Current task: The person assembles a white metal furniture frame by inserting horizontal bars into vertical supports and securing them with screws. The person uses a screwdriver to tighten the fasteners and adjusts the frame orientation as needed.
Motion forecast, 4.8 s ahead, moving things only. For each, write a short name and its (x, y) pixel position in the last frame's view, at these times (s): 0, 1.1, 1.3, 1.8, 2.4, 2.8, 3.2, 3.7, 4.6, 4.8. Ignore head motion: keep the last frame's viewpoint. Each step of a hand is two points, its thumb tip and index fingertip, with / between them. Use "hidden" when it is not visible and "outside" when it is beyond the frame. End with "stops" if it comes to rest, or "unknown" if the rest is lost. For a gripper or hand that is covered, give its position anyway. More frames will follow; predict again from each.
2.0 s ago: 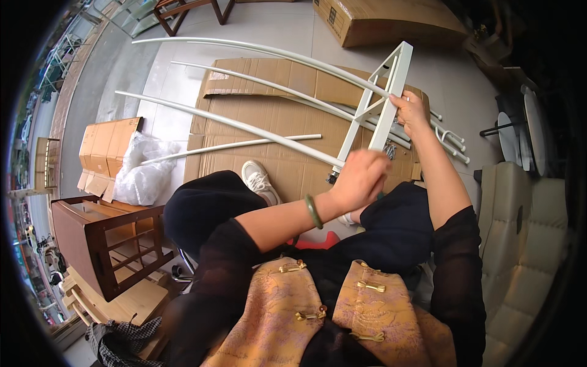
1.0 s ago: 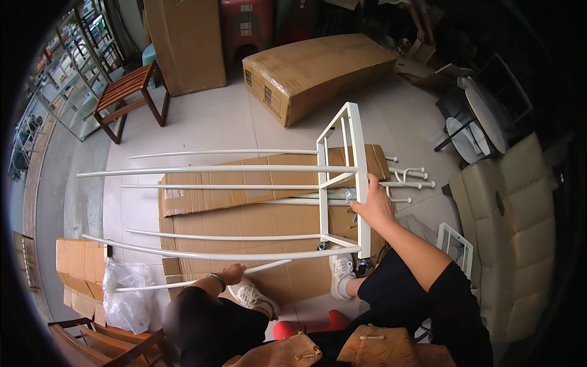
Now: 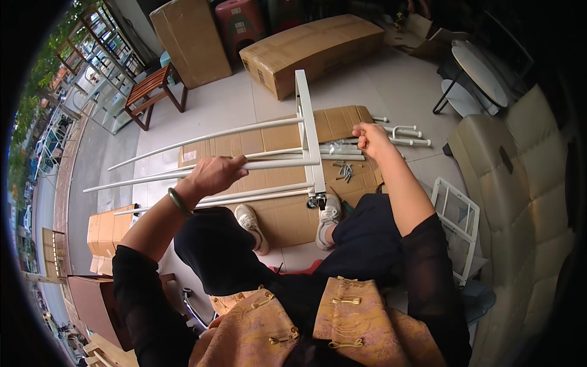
white metal pole: (194, 172) (216, 110) (226, 110) (226, 105) (231, 100) stops
silver screw: hidden hidden hidden (337, 135) (317, 85) (316, 84) stops
left hand: (245, 172)/(238, 164) (234, 100)/(224, 105) (242, 100)/(232, 105) (247, 99)/(237, 103) (253, 96)/(244, 98) stops
right hand: (358, 123)/(354, 128) (349, 176)/(353, 178) (346, 177)/(351, 177) (343, 137)/(344, 134) (322, 82)/(323, 82) (319, 81)/(321, 83) (316, 82)/(319, 83) stops

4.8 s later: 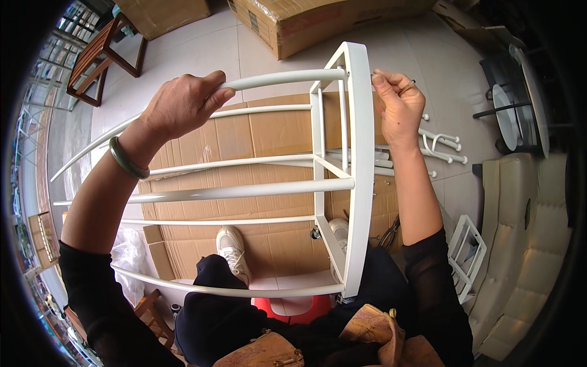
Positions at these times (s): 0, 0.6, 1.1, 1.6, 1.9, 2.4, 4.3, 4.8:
white metal pole: (188, 96) (191, 90) (192, 87) (192, 85) (191, 88) (195, 90) (206, 82) (205, 78)
silver screw: (372, 74) (369, 76) (364, 69) (362, 68) (362, 70) (358, 67) (329, 67) (329, 67)
L-shaped metal hex key: (408, 85) (402, 78) (387, 79) (386, 78) (389, 75) (382, 75) hidden (348, 130)
left hand: (232, 93)/(211, 97) (233, 88)/(210, 93) (231, 87)/(206, 92) (230, 86)/(204, 91) (230, 87)/(205, 92) (231, 87)/(207, 92) (222, 86)/(195, 87) (221, 82)/(191, 83)
right hand: (376, 76)/(376, 74) (372, 78)/(368, 74) (371, 70)/(364, 78) (370, 69)/(360, 77) (370, 70)/(362, 78) (371, 67)/(360, 85) (368, 118)/(367, 121) (345, 129)/(339, 128)

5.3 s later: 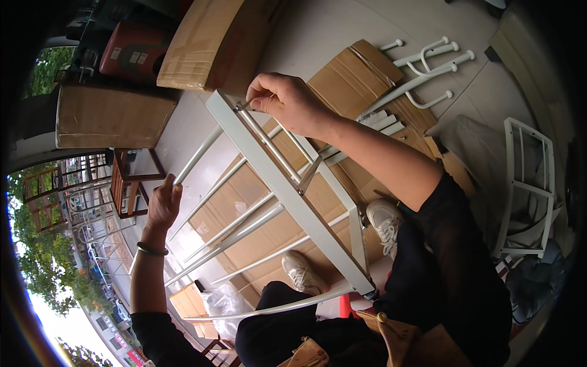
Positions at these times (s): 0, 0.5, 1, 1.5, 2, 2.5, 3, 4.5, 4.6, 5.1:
L-shaped metal hex key: (248, 103) (245, 103) (245, 103) (264, 116) (250, 100) (265, 110) (260, 90) (229, 84) (239, 82) (231, 85)
right hand: (253, 103)/(255, 102) (249, 100)/(251, 99) (248, 99)/(250, 100) (253, 102)/(253, 100) (233, 79)/(255, 101) (251, 98)/(254, 100) (248, 106)/(241, 88) (258, 97)/(241, 102) (254, 85)/(238, 89) (260, 101)/(241, 104)

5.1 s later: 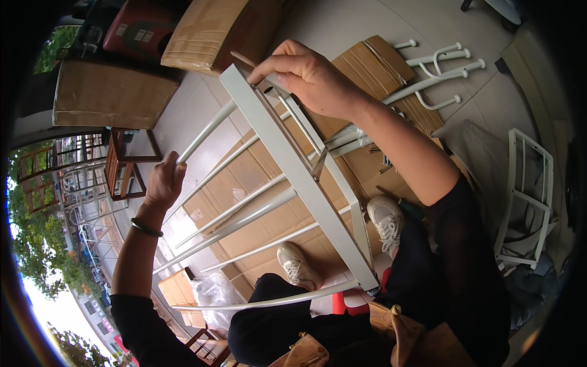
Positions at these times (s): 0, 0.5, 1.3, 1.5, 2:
L-shaped metal hex key: (248, 61) (271, 81) (280, 93) (273, 89) (272, 77)
right hand: (277, 81)/(257, 82) (280, 96)/(284, 94) (280, 88)/(261, 74) (270, 89)/(268, 80) (276, 75)/(269, 73)

